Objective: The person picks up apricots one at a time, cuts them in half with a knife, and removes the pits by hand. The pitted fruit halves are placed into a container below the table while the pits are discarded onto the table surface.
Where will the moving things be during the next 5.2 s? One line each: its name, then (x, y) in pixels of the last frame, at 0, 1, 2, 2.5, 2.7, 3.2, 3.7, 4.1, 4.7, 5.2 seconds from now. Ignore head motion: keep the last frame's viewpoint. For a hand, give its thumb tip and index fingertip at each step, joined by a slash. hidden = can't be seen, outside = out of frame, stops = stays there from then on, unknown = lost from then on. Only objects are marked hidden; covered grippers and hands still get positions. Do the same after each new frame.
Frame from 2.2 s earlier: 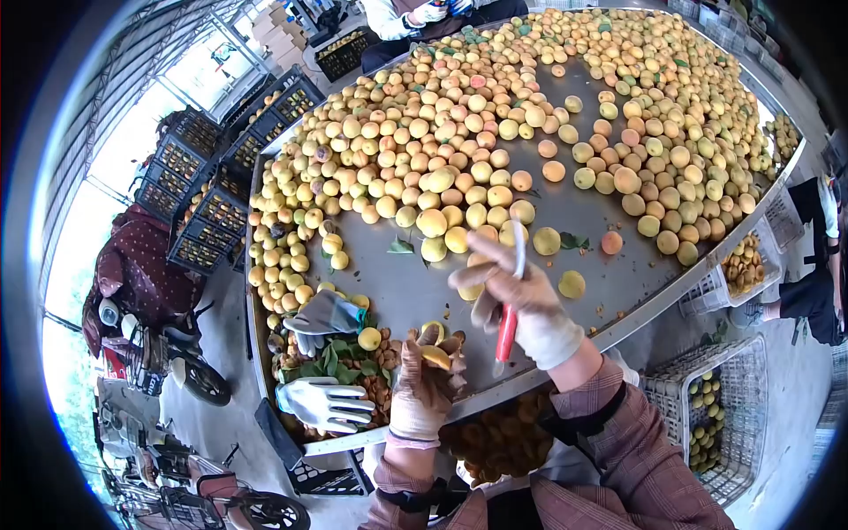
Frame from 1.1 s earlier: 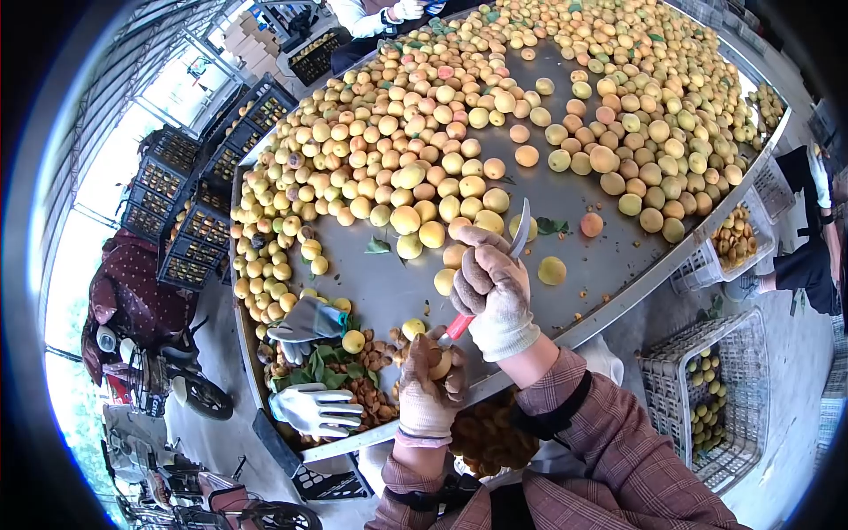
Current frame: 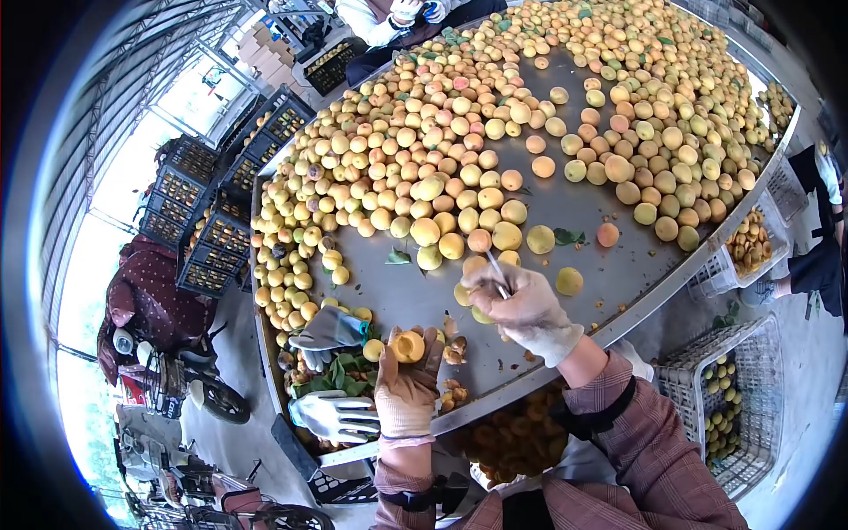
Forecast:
red-handled curved knife: (501, 281) (575, 261) (449, 353) (457, 349) (458, 344) (469, 335) (452, 343) (465, 318) (472, 323) (528, 293)
yellow apricot: (464, 294) (469, 291) (415, 331) (434, 332) (443, 332) (449, 325) (450, 340) (444, 324) (443, 352) (473, 371)
left hand: (383, 350)/(401, 331) (465, 295)/(458, 286) (395, 339)/(419, 310) (443, 345)/(431, 305) (456, 347)/(428, 301) (475, 330)/(442, 289) (470, 356)/(458, 309) (430, 323)/(435, 302) (433, 398)/(433, 346) (467, 373)/(488, 363)
right hand: (474, 292)/(470, 285) (562, 230)/(538, 226) (444, 367)/(440, 360) (437, 359)/(435, 344) (445, 366)/(434, 355) (448, 350)/(446, 328) (450, 393)/(446, 382) (442, 344)/(447, 293) (442, 341)/(431, 339) (491, 296)/(477, 266)

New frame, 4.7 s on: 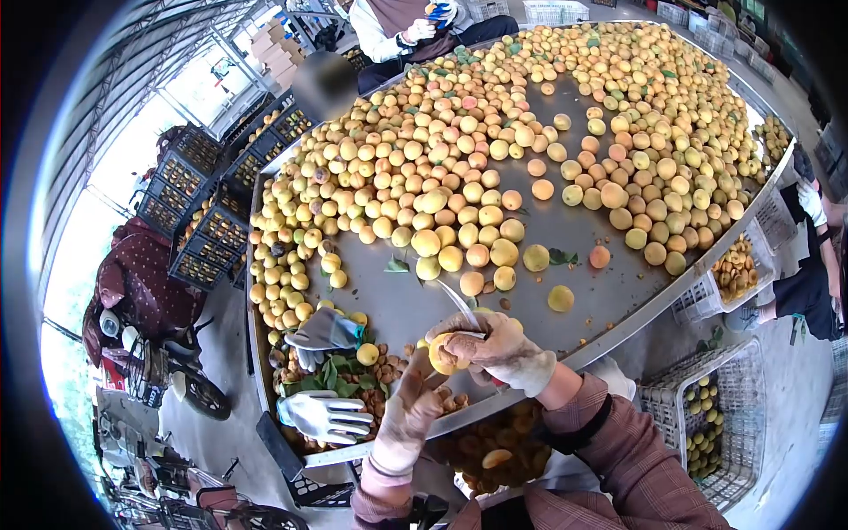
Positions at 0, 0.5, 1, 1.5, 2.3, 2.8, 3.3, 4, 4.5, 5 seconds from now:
red-handled curved knife: (474, 329) (529, 302) (506, 286) (489, 304) (540, 298) (508, 317) (515, 325) (525, 293) (501, 314) (459, 319)
yellow apricot: (447, 352) (469, 375) (487, 400) (491, 400) (466, 384) (473, 388) (468, 380) (463, 379) (455, 386) (417, 351)
left hand: (436, 395)/(434, 349) (464, 376)/(483, 369) (487, 401)/(504, 386) (494, 399)/(503, 392) (436, 375)/(470, 368) (459, 370)/(472, 377) (454, 361)/(471, 371) (448, 360)/(465, 366) (437, 363)/(462, 367) (403, 354)/(409, 331)
right hand: (446, 343)/(434, 342) (495, 303)/(485, 275) (490, 292)/(463, 283) (467, 331)/(437, 325) (509, 294)/(496, 273) (466, 331)/(449, 316) (476, 329)/(462, 309) (496, 295)/(487, 280) (483, 293)/(475, 283) (445, 335)/(451, 321)

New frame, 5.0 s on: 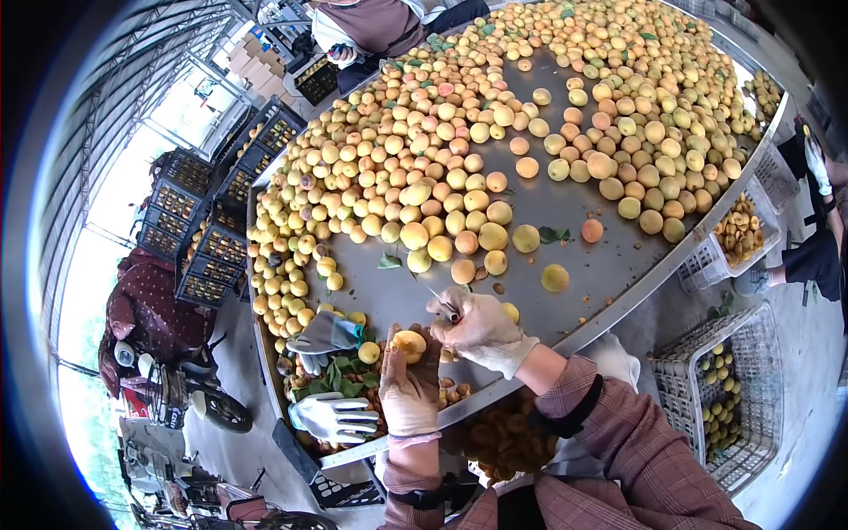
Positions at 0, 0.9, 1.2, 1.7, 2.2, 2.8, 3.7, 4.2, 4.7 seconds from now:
red-handled curved knife: (448, 310) (616, 219) (468, 314) (447, 330) (452, 327) (452, 329) (460, 313) (479, 323) (447, 328)
yellow-orange apricot: hidden (530, 259) (421, 293) (418, 314) (430, 317) (430, 316) (411, 322) (412, 374) (452, 370)
left hand: (394, 351)/(399, 326) (535, 257)/(534, 238) (389, 292)/(424, 280) (400, 313)/(418, 292) (458, 331)/(419, 291) (464, 326)/(421, 288) (400, 329)/(413, 304) (406, 369)/(420, 351) (418, 347)/(439, 330)
right hand: (434, 328)/(440, 313) (602, 213)/(580, 198) (457, 329)/(448, 332) (437, 344)/(433, 338) (437, 342)/(423, 322) (431, 344)/(421, 324) (435, 326)/(428, 299) (458, 355)/(441, 352) (420, 336)/(410, 319)

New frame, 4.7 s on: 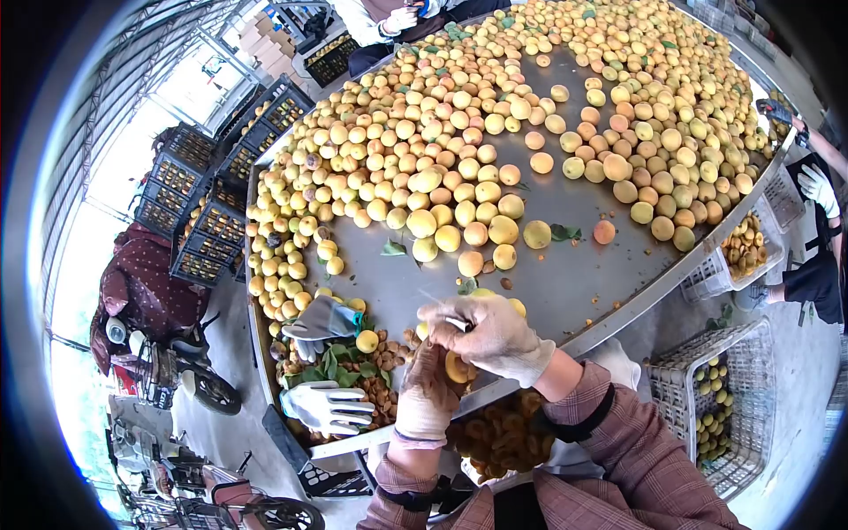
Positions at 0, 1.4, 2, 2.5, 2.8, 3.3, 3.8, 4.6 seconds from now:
red-handled curved knife: (457, 322) (505, 250) (548, 240) (523, 248) (456, 303) (451, 311) (455, 321) (446, 328)
yellow-orange apricot: (458, 366) (407, 326) (515, 426) hidden hidden hidden hidden hidden
large yellow apricot: (421, 223) (421, 223) (421, 223) (429, 217) (407, 259) (426, 287) (429, 300) (415, 299)
left hand: (423, 340)/(445, 324) (388, 305)/(400, 288) (500, 393)/(497, 352) (419, 211)/(425, 203) (381, 260)/(406, 250) (419, 293)/(415, 271) (439, 311)/(425, 273) (390, 299)/(417, 281)
right hand: (428, 329)/(418, 311) (469, 247)/(463, 232) (518, 240)/(510, 232) (497, 260)/(483, 247) (440, 313)/(440, 313) (441, 323)/(436, 318) (441, 330)/(432, 308) (435, 341)/(433, 338)

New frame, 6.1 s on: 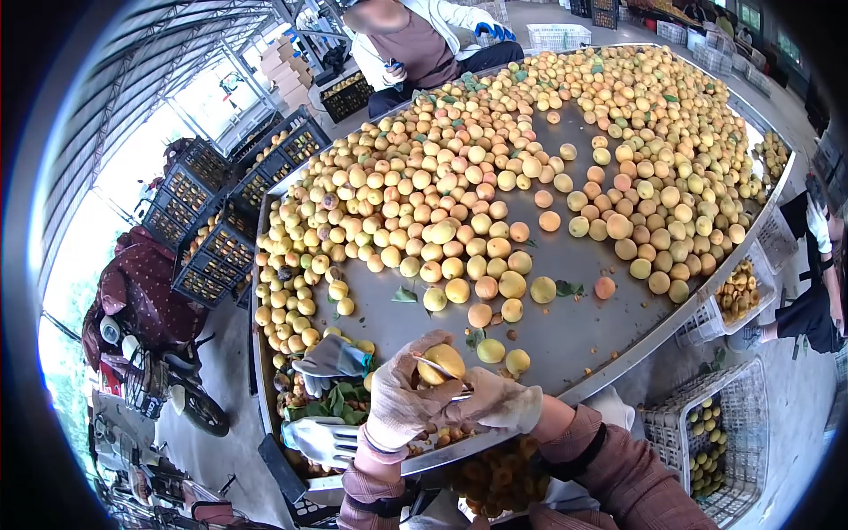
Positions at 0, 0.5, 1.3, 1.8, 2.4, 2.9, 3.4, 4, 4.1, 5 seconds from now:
red-handled curved knife: (460, 384) (476, 352) (517, 326) (531, 324) (518, 324) (508, 329) (517, 317) (448, 351) (467, 332) (487, 336)
large yellow apricot: (441, 364) (455, 365) (454, 380) (462, 403) (469, 406) (468, 396) (433, 363) (415, 365) (408, 369) (420, 379)
left hand: (465, 383)/(445, 341) (465, 382)/(447, 341) (459, 381)/(458, 362) (443, 373)/(472, 377) (454, 371)/(478, 376) (450, 356)/(485, 375) (443, 358)/(434, 336) (414, 356)/(423, 343) (401, 360)/(419, 349) (404, 362)/(415, 353)
right hand: (445, 414)/(436, 410) (444, 380)/(442, 349) (527, 288)/(485, 280) (548, 303)/(493, 296) (538, 288)/(496, 290) (531, 286)/(493, 288) (533, 274)/(505, 273) (438, 363)/(440, 350) (448, 341)/(452, 333) (457, 327)/(446, 335)

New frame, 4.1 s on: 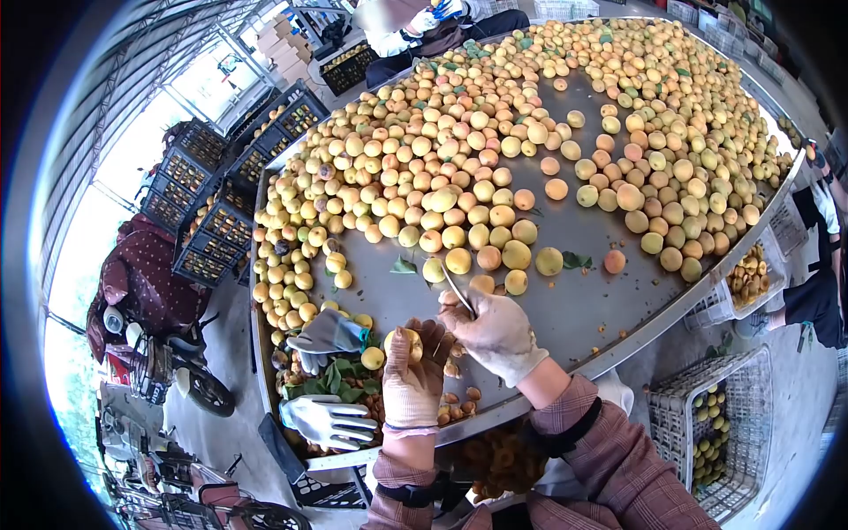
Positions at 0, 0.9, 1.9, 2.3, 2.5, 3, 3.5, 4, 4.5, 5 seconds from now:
red-handled curved knife: (466, 306) (487, 311) (576, 277) (546, 282) (485, 330) (464, 347) (464, 345) (462, 345) (468, 362) (480, 324)
small orange apricot: (482, 285) (482, 285) (489, 283) (472, 280) (449, 306) (441, 328) (444, 334) (440, 334) (398, 332) (452, 353)
left hand: (395, 336)/(415, 324) (399, 339)/(411, 328) (480, 285)/(473, 288) (472, 302)/(459, 266) (437, 315)/(435, 285) (446, 336)/(432, 307) (464, 348)/(440, 316) (472, 354)/(436, 308) (416, 347)/(391, 299) (454, 368)/(443, 311)
right hand: (445, 315)/(449, 307) (454, 301)/(443, 309) (564, 258)/(541, 248) (527, 290)/(509, 281) (477, 346)/(477, 345) (454, 357)/(452, 349) (454, 359)/(446, 342) (441, 359)/(432, 339) (458, 380)/(450, 371) (455, 355)/(448, 327)

